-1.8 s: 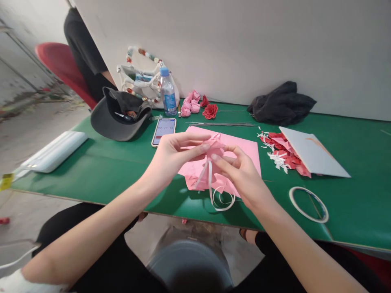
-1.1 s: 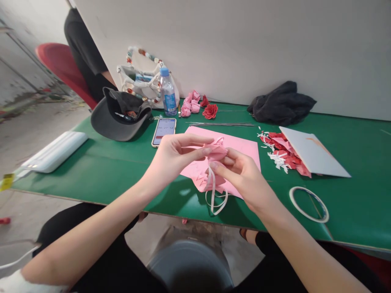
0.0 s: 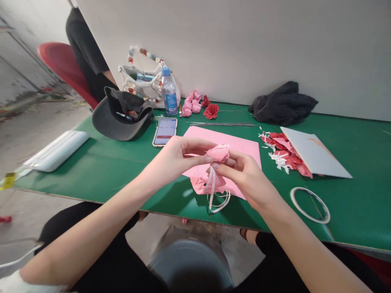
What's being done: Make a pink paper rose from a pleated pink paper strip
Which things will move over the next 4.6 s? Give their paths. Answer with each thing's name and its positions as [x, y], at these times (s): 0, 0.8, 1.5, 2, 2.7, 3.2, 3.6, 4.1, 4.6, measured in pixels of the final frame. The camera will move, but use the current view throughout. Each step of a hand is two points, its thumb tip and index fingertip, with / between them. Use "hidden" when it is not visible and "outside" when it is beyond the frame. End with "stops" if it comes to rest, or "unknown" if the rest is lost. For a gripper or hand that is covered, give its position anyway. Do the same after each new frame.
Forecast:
pink paper rose with trailing pleated strip and white tape backing: [217, 157] [210, 141] [211, 138] [215, 145] [217, 149] [219, 151] [217, 149] [219, 150] [214, 151]
left hand: [220, 160]/[222, 151] [216, 147]/[215, 132] [213, 144]/[211, 128] [215, 150]/[215, 137] [221, 154]/[220, 141] [223, 156]/[219, 148] [220, 156]/[215, 148] [220, 152]/[220, 142] [216, 148]/[214, 140]
right hand: [210, 164]/[209, 155] [210, 162]/[211, 169] [228, 156]/[220, 158] [219, 152]/[217, 160] [219, 153]/[218, 152] [219, 154]/[217, 154] [220, 152]/[216, 150] [218, 152]/[215, 150] [212, 162]/[211, 157]

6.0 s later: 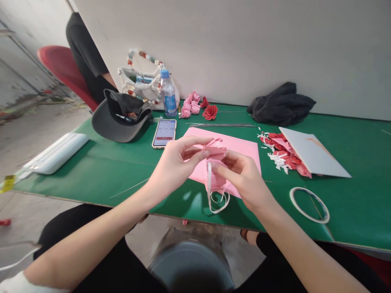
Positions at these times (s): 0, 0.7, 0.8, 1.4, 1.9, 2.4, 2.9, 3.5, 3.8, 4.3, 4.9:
pink paper rose with trailing pleated strip and white tape backing: [216, 152] [219, 156] [217, 155] [215, 149] [214, 141] [217, 147] [219, 151] [225, 155] [223, 154] [215, 147] [216, 150]
left hand: [217, 151]/[220, 143] [216, 158]/[226, 148] [216, 156]/[224, 148] [211, 151]/[215, 140] [211, 144]/[211, 129] [217, 151]/[219, 137] [218, 157]/[221, 143] [223, 163]/[230, 153] [224, 161]/[222, 144] [214, 148]/[212, 141] [219, 155]/[215, 149]
right hand: [209, 163]/[206, 157] [211, 163]/[211, 158] [211, 163]/[210, 158] [206, 166]/[208, 169] [225, 157]/[221, 154] [213, 160]/[209, 164] [212, 161]/[209, 161] [218, 152]/[213, 162] [215, 157]/[216, 165] [216, 155]/[213, 164] [214, 158]/[210, 158]

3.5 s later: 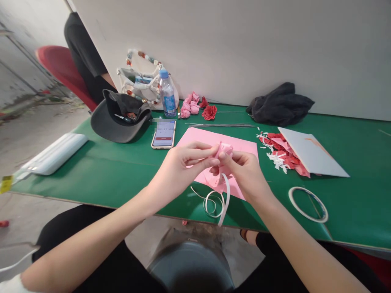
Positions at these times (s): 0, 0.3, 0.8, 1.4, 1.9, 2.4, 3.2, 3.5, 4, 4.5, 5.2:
pink paper rose with trailing pleated strip and white tape backing: [223, 155] [221, 154] [213, 147] [214, 151] [215, 153] [212, 153] [216, 153] [210, 147] [206, 139] [212, 146] [213, 152]
left hand: [221, 163]/[229, 153] [222, 161]/[221, 144] [212, 149]/[211, 141] [218, 155]/[213, 150] [212, 158]/[217, 151] [216, 155]/[213, 141] [219, 156]/[219, 144] [216, 146]/[217, 138] [207, 137]/[209, 128] [215, 146]/[221, 136] [216, 150]/[216, 143]
right hand: [216, 153]/[212, 162] [214, 157]/[214, 165] [215, 155]/[212, 164] [212, 158]/[208, 158] [212, 158]/[207, 157] [212, 157]/[205, 158] [216, 155]/[215, 162] [221, 152]/[229, 157] [221, 174]/[226, 176] [211, 157]/[211, 163] [209, 159]/[210, 163]

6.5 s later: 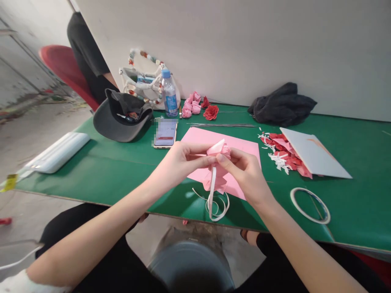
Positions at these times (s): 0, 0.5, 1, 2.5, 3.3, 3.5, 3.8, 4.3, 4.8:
pink paper rose with trailing pleated strip and white tape backing: [219, 153] [213, 141] [200, 125] [215, 150] [216, 152] [216, 152] [217, 154] stops
left hand: [221, 160]/[228, 147] [217, 147]/[220, 138] [201, 128]/[205, 118] [219, 157]/[220, 142] [217, 151]/[220, 143] [218, 156]/[219, 144] [217, 157]/[219, 145] [217, 157]/[218, 147] [218, 157]/[216, 139]
right hand: [216, 155]/[211, 159] [208, 165]/[213, 174] [223, 171]/[229, 172] [215, 156]/[212, 160] [212, 160]/[211, 158] [210, 162]/[211, 159] [212, 160]/[210, 156] [214, 155]/[210, 156] [216, 154]/[211, 158]

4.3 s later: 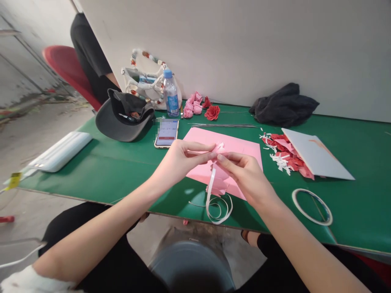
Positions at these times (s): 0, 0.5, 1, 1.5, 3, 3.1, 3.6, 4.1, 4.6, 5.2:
pink paper rose with trailing pleated strip and white tape backing: [219, 155] [220, 155] [217, 151] [215, 150] [217, 154] [214, 150] [205, 131] [217, 144] [218, 148] [214, 143]
left hand: [220, 157]/[221, 147] [221, 157]/[219, 139] [223, 155]/[226, 143] [218, 151]/[223, 142] [219, 159]/[221, 147] [219, 153]/[220, 145] [204, 126]/[203, 123] [216, 142]/[216, 137] [222, 145]/[221, 141] [216, 141]/[215, 136]
right hand: [217, 155]/[213, 156] [219, 153]/[214, 157] [221, 153]/[223, 150] [213, 163]/[216, 157] [217, 155]/[221, 151] [221, 153]/[227, 154] [223, 169]/[232, 177] [219, 154]/[215, 155] [215, 158]/[215, 167] [210, 162]/[209, 165]

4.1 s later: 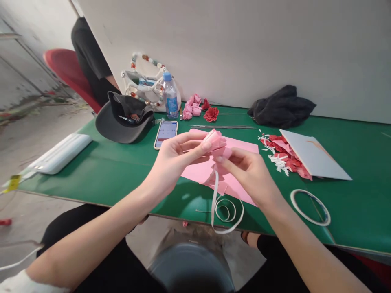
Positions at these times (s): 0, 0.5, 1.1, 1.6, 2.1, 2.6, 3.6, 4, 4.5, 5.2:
pink paper rose with trailing pleated strip and white tape backing: [214, 146] [215, 150] [211, 145] [216, 156] [217, 159] [218, 157] [218, 162] [208, 144] [204, 136] [214, 154]
left hand: [213, 144]/[213, 139] [218, 147]/[218, 143] [212, 143]/[212, 138] [218, 155]/[219, 145] [219, 163]/[221, 153] [218, 163]/[220, 152] [220, 161]/[225, 153] [213, 148]/[214, 139] [205, 137]/[202, 128] [218, 156]/[217, 146]
right hand: [216, 156]/[212, 156] [213, 160]/[212, 168] [208, 164]/[207, 166] [206, 171]/[211, 178] [207, 175]/[207, 172] [210, 167]/[206, 164] [212, 163]/[206, 168] [214, 157]/[219, 165] [210, 175]/[218, 182] [212, 161]/[207, 160]

